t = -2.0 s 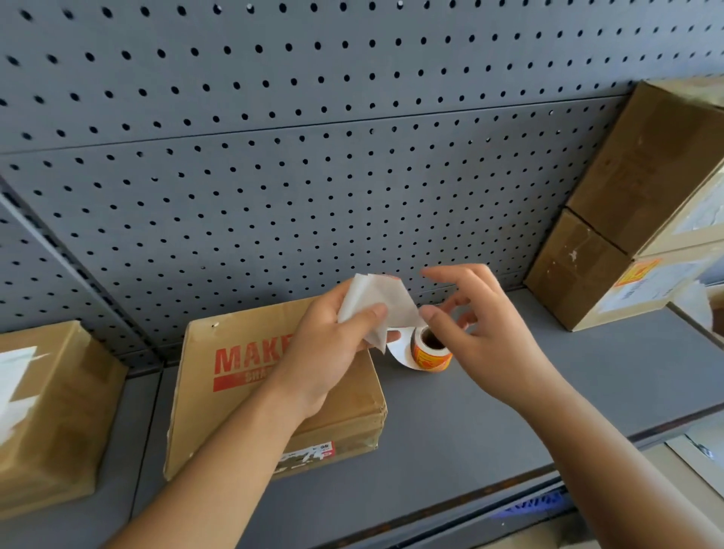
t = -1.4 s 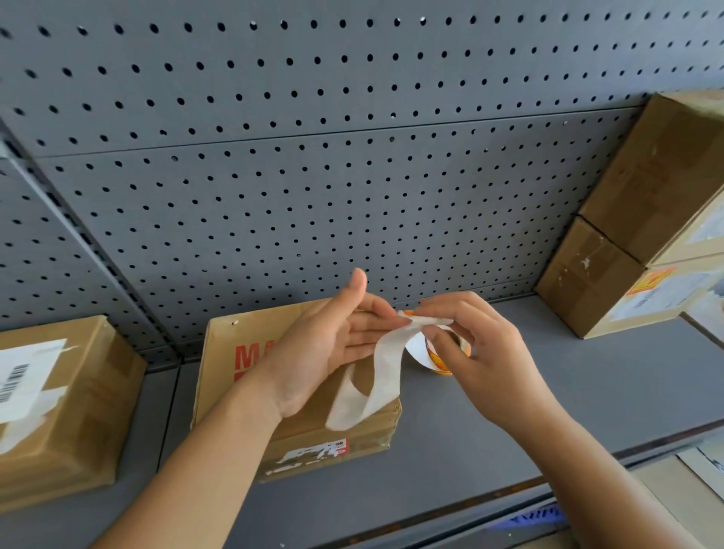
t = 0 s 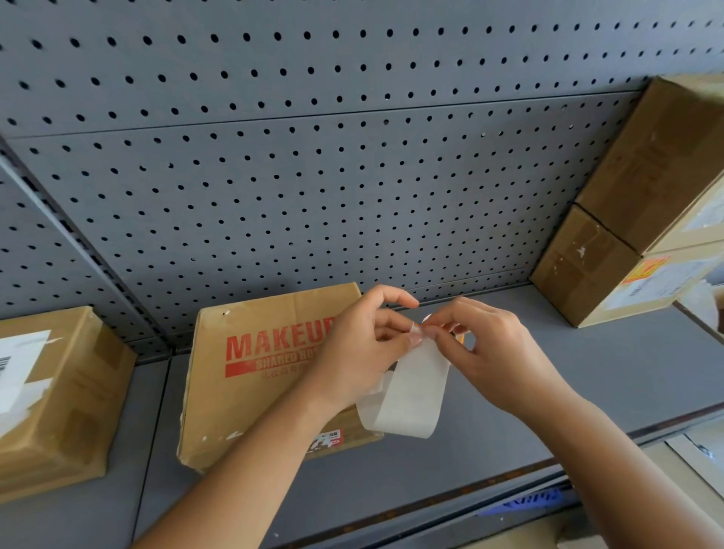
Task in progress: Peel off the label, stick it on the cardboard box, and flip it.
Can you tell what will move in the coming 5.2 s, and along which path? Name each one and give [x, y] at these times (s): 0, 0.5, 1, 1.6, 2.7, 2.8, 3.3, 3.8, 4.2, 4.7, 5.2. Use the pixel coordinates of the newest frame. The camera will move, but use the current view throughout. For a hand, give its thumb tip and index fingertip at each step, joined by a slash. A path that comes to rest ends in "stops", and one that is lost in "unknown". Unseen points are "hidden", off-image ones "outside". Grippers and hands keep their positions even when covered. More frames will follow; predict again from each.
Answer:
roll of orange labels with white backing strip: [439, 345] [445, 340] [442, 345] [390, 346] stops
orange and yellow fragile label: [434, 328] [453, 296] [454, 273] [325, 319] [219, 318] [220, 318] [220, 319] [216, 322] [219, 321] [222, 322] [225, 323]
left hand: [421, 334]/[418, 307] [419, 342]/[417, 306] [423, 314]/[426, 312] [303, 311]/[323, 321] [202, 314]/[196, 331] [204, 313]/[194, 331] [205, 311]/[197, 328] [203, 315]/[194, 330] [209, 313]/[186, 331] [203, 306]/[218, 313] [194, 306]/[219, 307]
right hand: [432, 331]/[428, 332] [474, 282]/[469, 287] [482, 260]/[479, 264] [326, 352]/[324, 334] [231, 300]/[223, 303] [228, 299]/[223, 302] [230, 301]/[226, 303] [230, 303]/[226, 306] [226, 307]/[226, 295] [217, 315]/[251, 307] [246, 290]/[260, 309]

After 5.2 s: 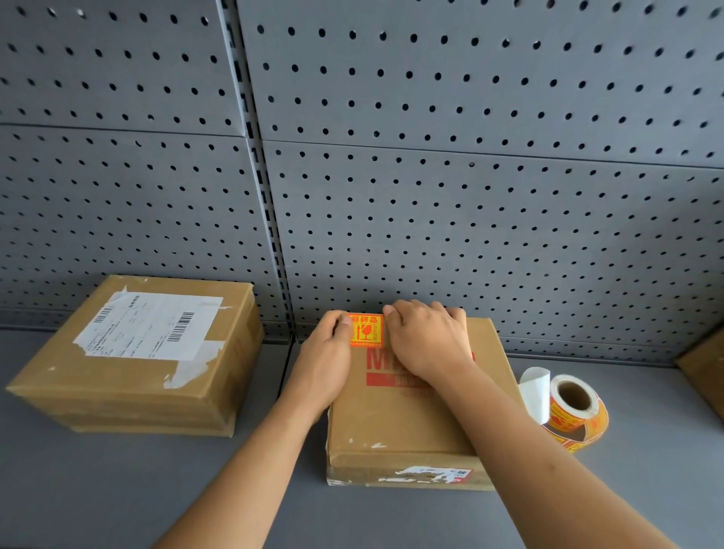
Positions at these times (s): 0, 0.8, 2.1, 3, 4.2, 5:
cardboard box with red MAKEUP print: [416, 405] [416, 405] [427, 381] [421, 377] [420, 393] [438, 391]
orange and yellow fragile label: [364, 329] [365, 330] [359, 353] [347, 387] hidden hidden
left hand: [349, 309]/[361, 313] [352, 310]/[363, 320] [365, 443]/[334, 353] [359, 488]/[355, 431] [318, 470]/[365, 497] [317, 416]/[342, 371]
right hand: [390, 303]/[392, 324] [368, 317]/[388, 327] [475, 428]/[499, 364] [540, 339]/[501, 325] [523, 320]/[493, 313] [576, 466]/[537, 427]

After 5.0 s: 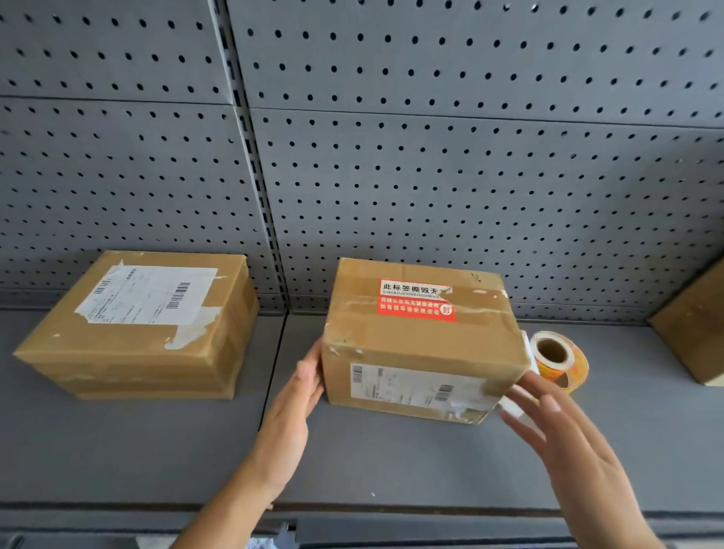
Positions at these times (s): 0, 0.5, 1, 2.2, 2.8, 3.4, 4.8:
cardboard box with red MAKEUP print: [423, 342] [424, 343] [422, 381] [398, 382] stops
roll of orange labels with white backing strip: [554, 359] [554, 359] [554, 359] [554, 359] [577, 370] [568, 372] [571, 356]
left hand: [310, 362]/[334, 330] [338, 352]/[346, 330] [329, 364]/[324, 342] [389, 316]/[374, 285] [569, 368]/[584, 331] [549, 344]/[554, 342] [559, 338]/[560, 337]
right hand: [547, 400]/[513, 370] [523, 420]/[520, 365] [513, 368]/[502, 346] [554, 409]/[554, 379] [586, 370]/[574, 369] [525, 408]/[521, 396] [568, 340]/[571, 324]

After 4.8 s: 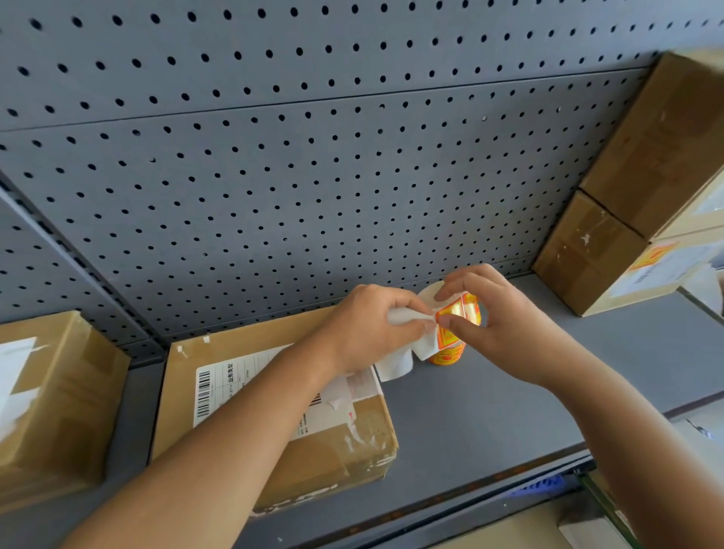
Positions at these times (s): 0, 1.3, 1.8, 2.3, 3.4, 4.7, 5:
roll of orange labels with white backing strip: [446, 334] [437, 339] [438, 337] [429, 334] stops
orange and yellow fragile label: [457, 317] [484, 300] [493, 284] [394, 270] [191, 365] [195, 357] [201, 356]
left hand: [431, 319]/[433, 317] [422, 307]/[432, 308] [441, 296]/[441, 279] [371, 258]/[399, 288] [178, 359]/[168, 340] [185, 344]/[160, 327] [175, 347]/[181, 335]
right hand: [440, 319]/[439, 302] [504, 284]/[492, 295] [519, 271]/[508, 278] [399, 299]/[396, 285] [210, 352]/[200, 355] [204, 343]/[211, 341] [219, 338]/[223, 322]

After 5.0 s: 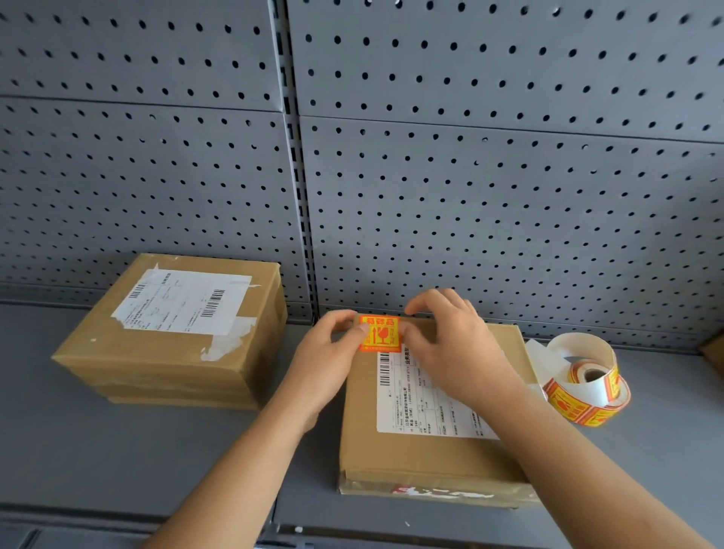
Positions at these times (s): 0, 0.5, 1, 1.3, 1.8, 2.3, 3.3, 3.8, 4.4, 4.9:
cardboard box with red MAKEUP print: [434, 413] [434, 413] [434, 413] [434, 413] [434, 413] [447, 414] [488, 373] outside outside hidden
orange and yellow fragile label: [379, 333] [382, 333] [381, 334] [379, 334] [380, 334] [378, 333] [409, 273] outside hidden hidden
left hand: [364, 319]/[362, 310] [366, 309]/[370, 326] [362, 311]/[374, 323] [363, 314]/[374, 322] [369, 326]/[394, 330] [352, 374]/[349, 378] [415, 394]/[394, 317] outside/[674, 366] outside unknown
right hand: [404, 323]/[405, 310] [385, 317]/[404, 332] [384, 320]/[406, 339] [396, 313]/[404, 330] [404, 311]/[404, 327] [532, 368]/[535, 341] [568, 406]/[577, 357] outside unknown

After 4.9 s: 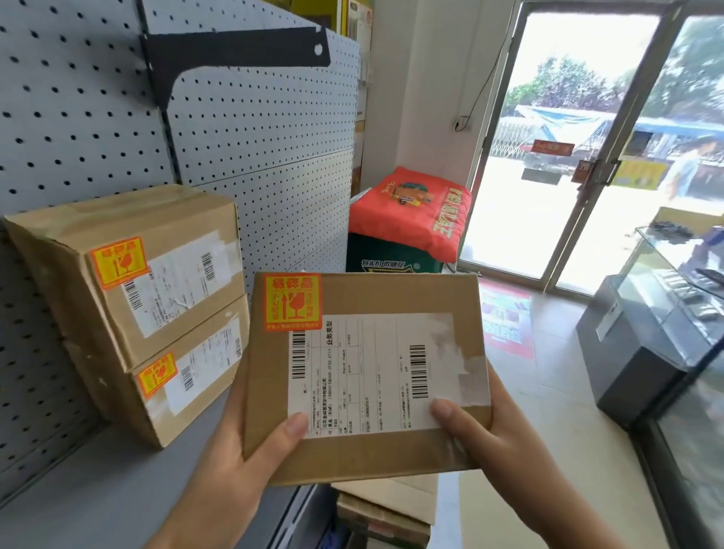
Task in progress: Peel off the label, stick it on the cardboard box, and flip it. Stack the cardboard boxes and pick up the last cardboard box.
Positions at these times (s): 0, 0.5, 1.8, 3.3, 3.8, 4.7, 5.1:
cardboard box with red MAKEUP print: [368, 377] [344, 304] [243, 372] hidden hidden hidden hidden
orange and yellow fragile label: [292, 302] [289, 244] [214, 425] hidden hidden hidden hidden
left hand: [313, 457]/[287, 358] [327, 321]/[291, 280] [251, 436]/[191, 433] unknown
right hand: [433, 407]/[436, 358] [393, 306]/[391, 278] [294, 370]/[291, 326] [44, 538]/outside unknown

